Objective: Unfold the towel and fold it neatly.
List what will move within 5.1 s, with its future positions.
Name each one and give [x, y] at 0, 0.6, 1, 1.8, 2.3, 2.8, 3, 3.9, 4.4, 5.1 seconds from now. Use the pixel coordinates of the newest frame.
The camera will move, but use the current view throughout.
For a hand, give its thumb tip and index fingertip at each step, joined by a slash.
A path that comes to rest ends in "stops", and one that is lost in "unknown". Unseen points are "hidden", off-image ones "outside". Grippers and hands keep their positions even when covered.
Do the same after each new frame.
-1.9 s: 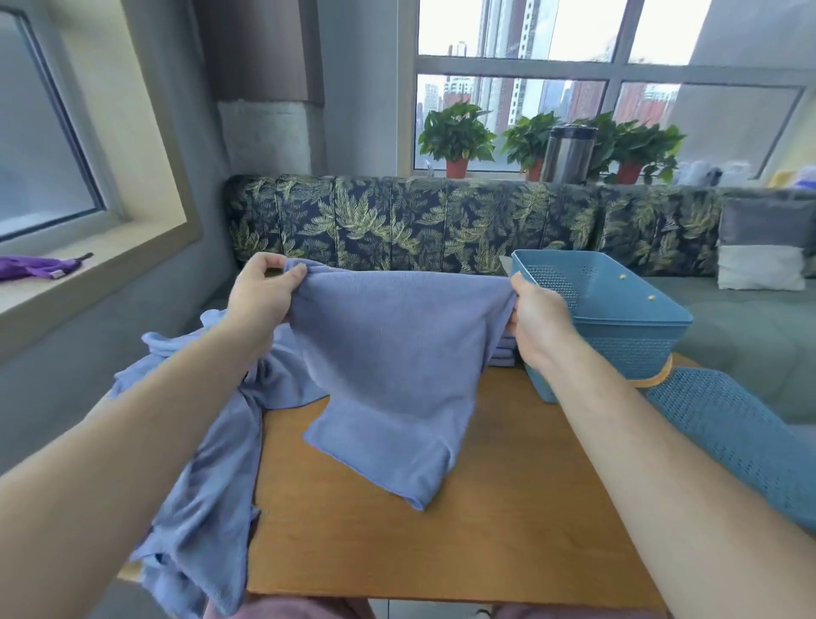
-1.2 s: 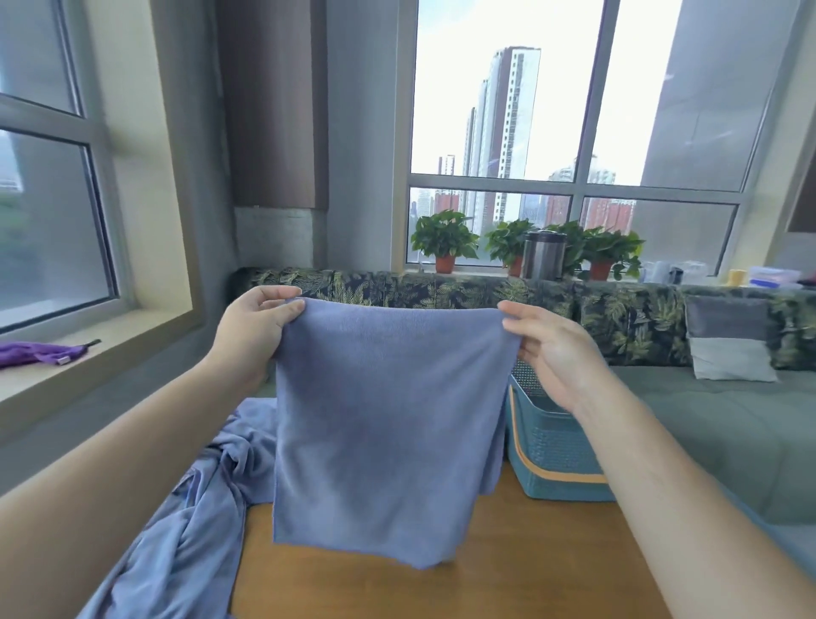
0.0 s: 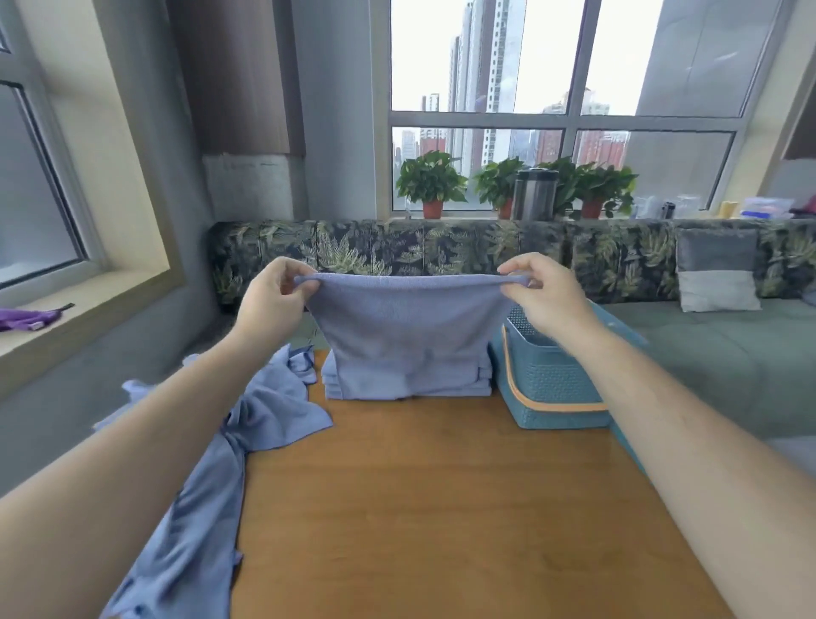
blue microfiber towel: [408, 332] [412, 465] [413, 488] [416, 526] [420, 531] [422, 538] [422, 538] [420, 554] [422, 545] [406, 461]
left hand: [314, 281]/[314, 279] [324, 476]/[321, 480] [334, 480]/[329, 507] [413, 565]/[403, 517] [360, 453]/[359, 434] [350, 450]/[345, 444] [344, 448]/[347, 443] [344, 451]/[346, 446] [337, 442]/[341, 441] [320, 356]/[325, 357]
right hand: [507, 286]/[499, 276] [503, 485]/[500, 484] [505, 480]/[512, 525] [439, 552]/[446, 509] [481, 462]/[472, 433] [485, 441]/[484, 442] [483, 444]/[480, 445] [483, 446]/[480, 447] [487, 439]/[485, 441] [488, 364]/[486, 368]

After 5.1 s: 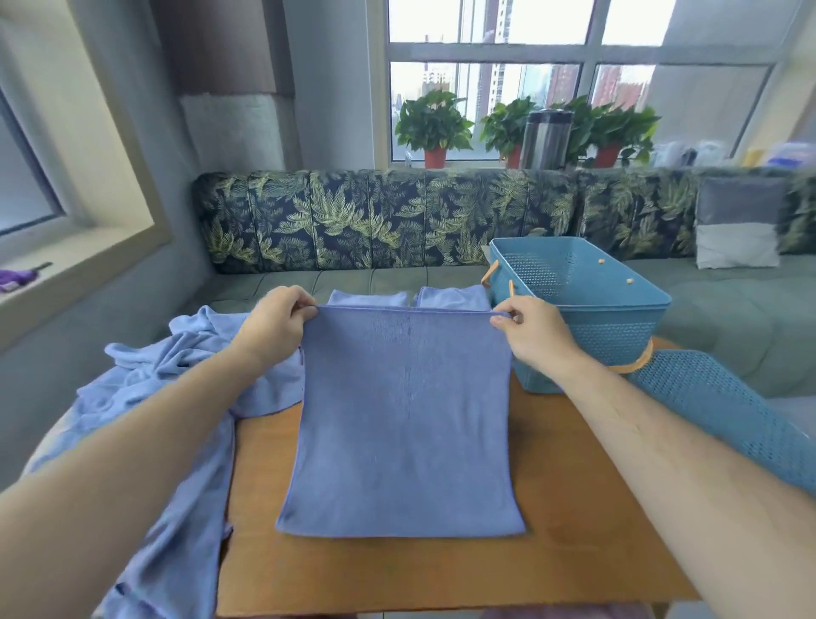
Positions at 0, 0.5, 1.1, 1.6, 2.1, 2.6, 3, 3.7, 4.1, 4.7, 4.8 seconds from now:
blue microfiber towel: [404, 421] [405, 294] [407, 442] [408, 462] [403, 434] [401, 434] [403, 435] [409, 439] stops
left hand: [309, 311]/[314, 311] [286, 222]/[288, 225] [313, 450]/[306, 460] [312, 412]/[308, 424] [323, 389]/[321, 397] [386, 416]/[383, 393] [363, 419]/[348, 392] [379, 464]/[373, 449] [381, 497]/[391, 451] [364, 529]/[361, 517] [363, 519]/[354, 513]
right hand: [495, 319]/[492, 322] [518, 239]/[512, 233] [512, 472]/[509, 467] [498, 420]/[496, 421] [480, 388]/[483, 396] [415, 414]/[418, 392] [454, 411]/[463, 390] [446, 436]/[424, 422] [444, 493]/[430, 458] [475, 526]/[459, 513] [474, 512]/[462, 504]

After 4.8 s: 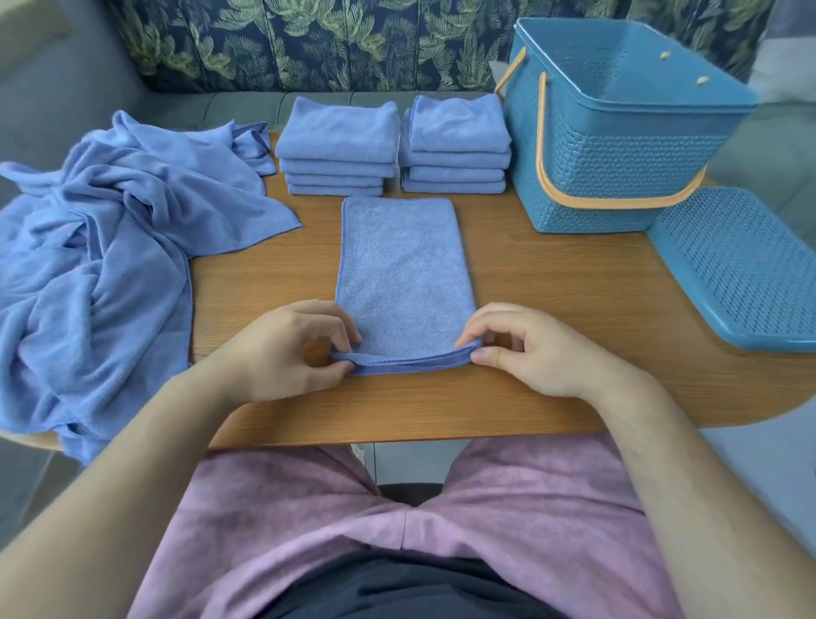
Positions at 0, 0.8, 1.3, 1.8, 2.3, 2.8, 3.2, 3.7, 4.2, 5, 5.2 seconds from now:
blue microfiber towel: [404, 283] [408, 287] [404, 289] [393, 261] [393, 254] [386, 260] [384, 250] [343, 107] [341, 126] [337, 117] [337, 117]
left hand: [349, 364]/[339, 358] [361, 393]/[356, 368] [344, 330]/[335, 337] [322, 222]/[344, 230] [394, 247]/[390, 216] [363, 245]/[343, 226] [339, 237]/[348, 208] [283, 75]/[301, 46] [343, 109]/[348, 92] [197, 171]/[203, 129] [109, 200]/[124, 173]
right hand: [473, 358]/[460, 350] [480, 358]/[472, 348] [480, 333]/[479, 324] [445, 213]/[430, 224] [404, 243]/[400, 211] [413, 246]/[422, 207] [422, 236]/[418, 189] [389, 99]/[383, 58] [354, 114]/[355, 84] [231, 172]/[208, 127] [174, 213]/[138, 177]

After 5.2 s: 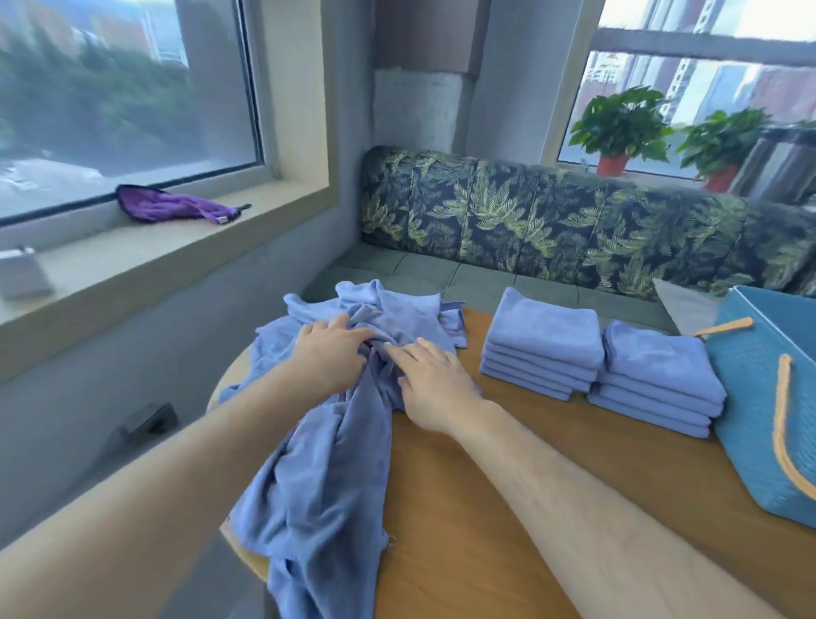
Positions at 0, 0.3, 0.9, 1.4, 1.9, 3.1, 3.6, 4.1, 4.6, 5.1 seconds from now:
blue microfiber towel: [342, 459] [338, 447] [469, 489] [519, 501] [528, 520] [599, 564] [585, 554] [606, 573] [630, 583] [660, 590]
left hand: [361, 353]/[375, 333] [371, 346]/[378, 354] [521, 425]/[506, 423] [570, 508]/[563, 498] [607, 521]/[588, 513] [541, 495]/[547, 495] [596, 508]/[577, 533] [580, 489]/[589, 514] [506, 449]/[510, 464] [497, 437]/[499, 435]
right hand: [403, 377]/[387, 341] [403, 368]/[398, 328] [563, 443]/[545, 429] [634, 506]/[646, 494] [666, 530]/[670, 566] [680, 540]/[656, 511] [621, 546]/[623, 530] [695, 524]/[662, 546] [710, 548]/[709, 530] [796, 537]/[774, 518]

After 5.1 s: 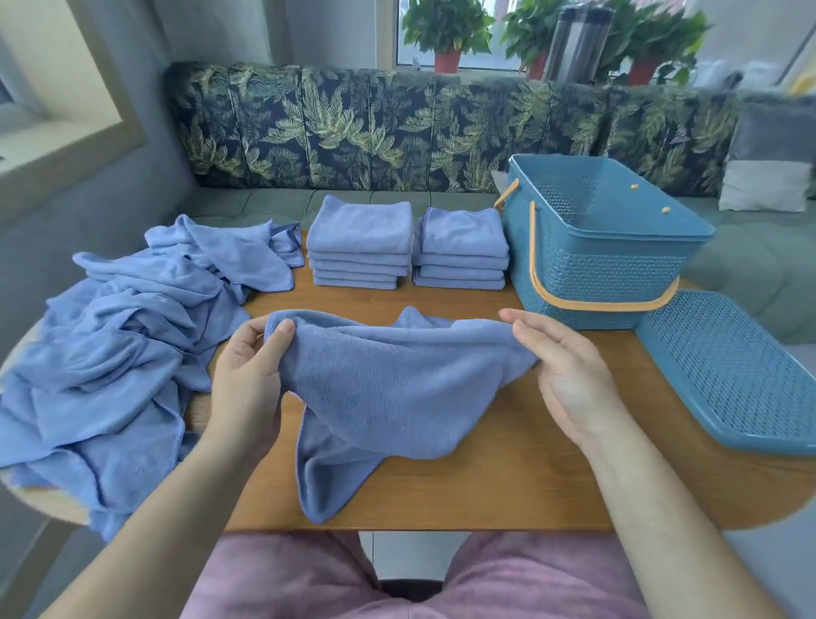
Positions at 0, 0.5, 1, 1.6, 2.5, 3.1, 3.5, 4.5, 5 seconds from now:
blue microfiber towel: [389, 389] [399, 318] [399, 219] [411, 310] [405, 354] [404, 381] [406, 380] [411, 456] [412, 455]
left hand: [289, 324]/[295, 323] [230, 111]/[226, 107] [197, 4]/outside [242, 80]/[241, 79] [307, 356]/[306, 355] [332, 373]/[323, 397] [401, 390]/[390, 351] [364, 366]/[348, 361] [325, 367]/[325, 364]
right hand: [513, 329]/[499, 320] [586, 146]/[572, 131] [608, 34]/outside [562, 139]/[558, 117] [527, 391]/[514, 387] [508, 390]/[516, 417] [441, 392]/[445, 358] [461, 366]/[468, 359] [482, 362]/[487, 343]

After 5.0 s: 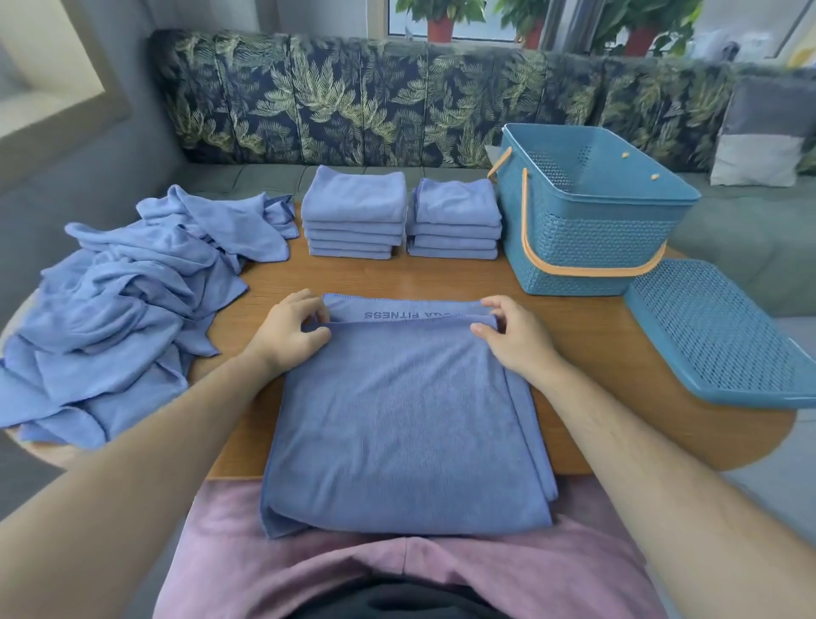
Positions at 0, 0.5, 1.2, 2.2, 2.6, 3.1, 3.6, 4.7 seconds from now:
blue microfiber towel: [408, 415] [412, 413] [412, 415] [412, 407] [396, 279] [394, 108] [403, 268] [414, 368]
left hand: [323, 331]/[322, 329] [326, 313]/[320, 313] [325, 319]/[329, 317] [314, 298]/[302, 308] [260, 109]/[256, 116] outside [251, 60]/[252, 71] [300, 328]/[299, 334]
right hand: [474, 327]/[480, 309] [501, 310]/[512, 327] [496, 318]/[490, 319] [503, 303]/[509, 318] [528, 143]/[538, 131] outside [577, 78]/[574, 82] [538, 330]/[542, 336]

